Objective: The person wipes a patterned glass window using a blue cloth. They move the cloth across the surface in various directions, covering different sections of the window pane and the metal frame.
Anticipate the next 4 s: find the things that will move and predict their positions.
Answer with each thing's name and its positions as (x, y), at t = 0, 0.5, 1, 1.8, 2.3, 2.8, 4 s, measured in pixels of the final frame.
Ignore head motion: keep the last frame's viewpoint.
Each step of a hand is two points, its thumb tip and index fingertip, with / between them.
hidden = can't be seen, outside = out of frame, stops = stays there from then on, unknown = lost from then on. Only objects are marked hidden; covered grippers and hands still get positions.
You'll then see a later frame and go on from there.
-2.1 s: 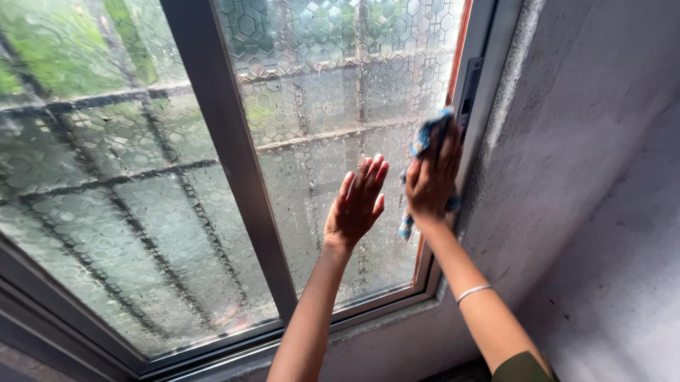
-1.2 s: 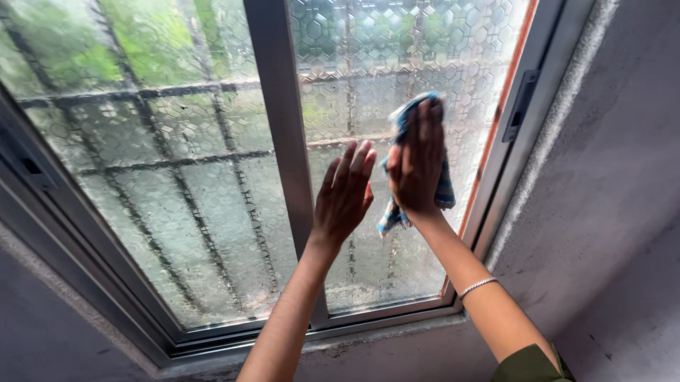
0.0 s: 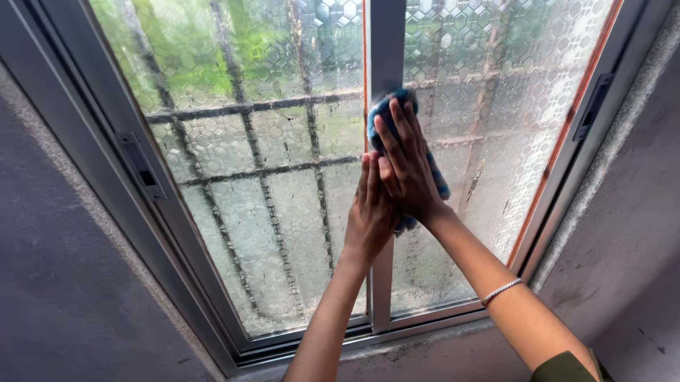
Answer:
blue striped cloth: (406, 149) (344, 129) (306, 136) (321, 164) (284, 158) (223, 148) (381, 208)
left hand: (396, 197)/(382, 164) (300, 175)/(297, 140) (274, 187)/(262, 155) (265, 184)/(247, 151) (216, 213)/(218, 191) (197, 202)/(172, 173) (347, 224)/(334, 188)
right hand: (383, 159)/(379, 122) (337, 117)/(325, 78) (284, 128)/(292, 95) (311, 158)/(318, 126) (259, 156)/(243, 124) (179, 155)/(152, 127) (355, 224)/(348, 210)

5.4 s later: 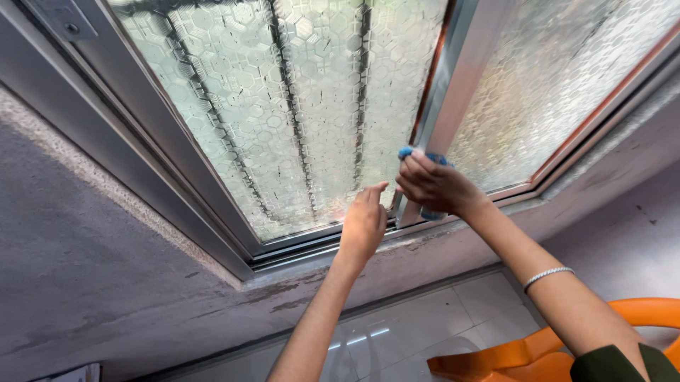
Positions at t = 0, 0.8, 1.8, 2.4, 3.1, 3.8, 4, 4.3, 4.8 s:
blue striped cloth: (427, 175) (400, 233) (439, 225) (573, 169) (679, 65) (390, 150) (271, 174) (213, 175) (213, 177)
left hand: (379, 208)/(383, 184) (376, 245)/(382, 223) (419, 221)/(429, 210) (521, 167)/(541, 145) (650, 41)/outside (322, 73)/(327, 3) (220, 74)/outside (178, 80)/(47, 9) (202, 85)/(58, 18)
right hand: (397, 188)/(407, 172) (406, 226)/(406, 220) (445, 219)/(443, 205) (608, 128)/(634, 95) outside (388, 56)/outside (231, 67)/outside (120, 20)/outside (73, 18)/outside

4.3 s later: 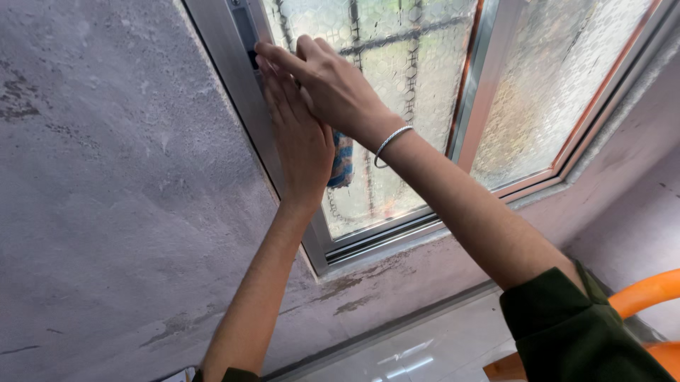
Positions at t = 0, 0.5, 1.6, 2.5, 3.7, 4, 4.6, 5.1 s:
blue striped cloth: (341, 157) (347, 155) (469, 40) (452, 86) (432, 193) (428, 216) (431, 196) (456, 81)
sliding patterned glass window panel: (388, 74) (388, 74) (488, 34) (466, 58) outside stops
left hand: (326, 100)/(278, 70) (338, 101)/(281, 73) (441, 93)/(430, 90) (437, 120)/(430, 118) (416, 207)/(414, 198) (397, 211)/(404, 199) (412, 190)/(410, 167) (420, 72)/(422, 42)
right hand: (295, 73)/(261, 44) (280, 74)/(268, 52) outside (457, 59)/(430, 45) (426, 198)/(414, 184) (428, 192)/(420, 181) (426, 184)/(414, 172) (450, 57)/(433, 42)

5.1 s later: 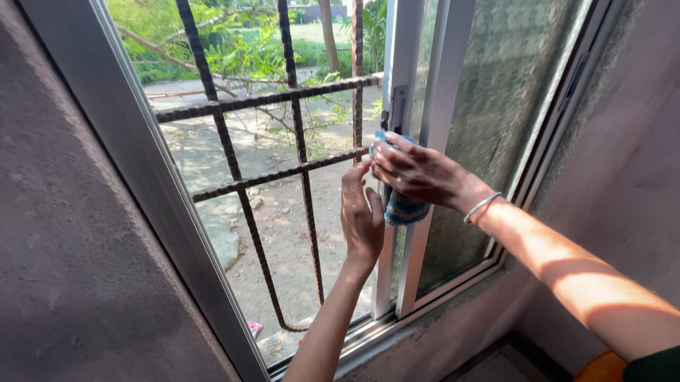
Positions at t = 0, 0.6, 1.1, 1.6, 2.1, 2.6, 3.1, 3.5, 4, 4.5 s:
blue striped cloth: (402, 196) (412, 106) (412, 10) outside outside outside outside outside outside outside
left hand: (367, 189)/(366, 163) (389, 61)/(358, 21) (415, 12)/outside (409, 15)/outside outside outside outside outside outside outside
right hand: (393, 175)/(377, 162) (403, 59)/(377, 47) outside outside outside outside outside outside outside outside

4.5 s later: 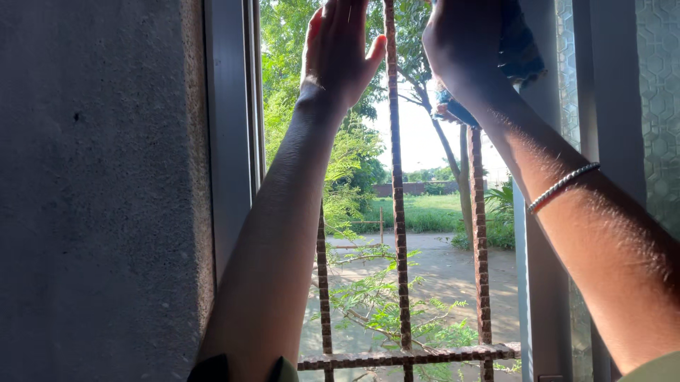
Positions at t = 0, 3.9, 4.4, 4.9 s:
blue striped cloth: (505, 58) (327, 137) (288, 159) (254, 179)
left hand: (381, 39)/outside (244, 10)/(242, 10) unknown
right hand: (446, 10)/(440, 5) (295, 39)/(289, 14) unknown

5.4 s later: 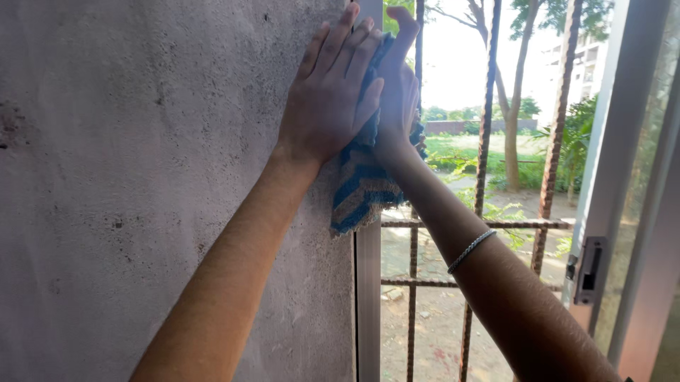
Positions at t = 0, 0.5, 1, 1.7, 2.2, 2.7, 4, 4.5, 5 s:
blue striped cloth: (370, 164) (367, 265) (356, 366) outside outside outside outside outside outside
sliding patterned glass window panel: (632, 196) (632, 196) (632, 196) (632, 196) (632, 196) (632, 196) (629, 379) (534, 371) (466, 353)
left hand: (379, 78)/(373, 29) (354, 215)/(362, 178) (357, 326)/(364, 295) outside outside outside outside/(538, 376) outside/(480, 377) outside/(426, 363)
right hand: (359, 56)/(376, 35) (377, 170)/(397, 144) (373, 286)/(389, 261) outside/(390, 381) outside outside outside outside outside

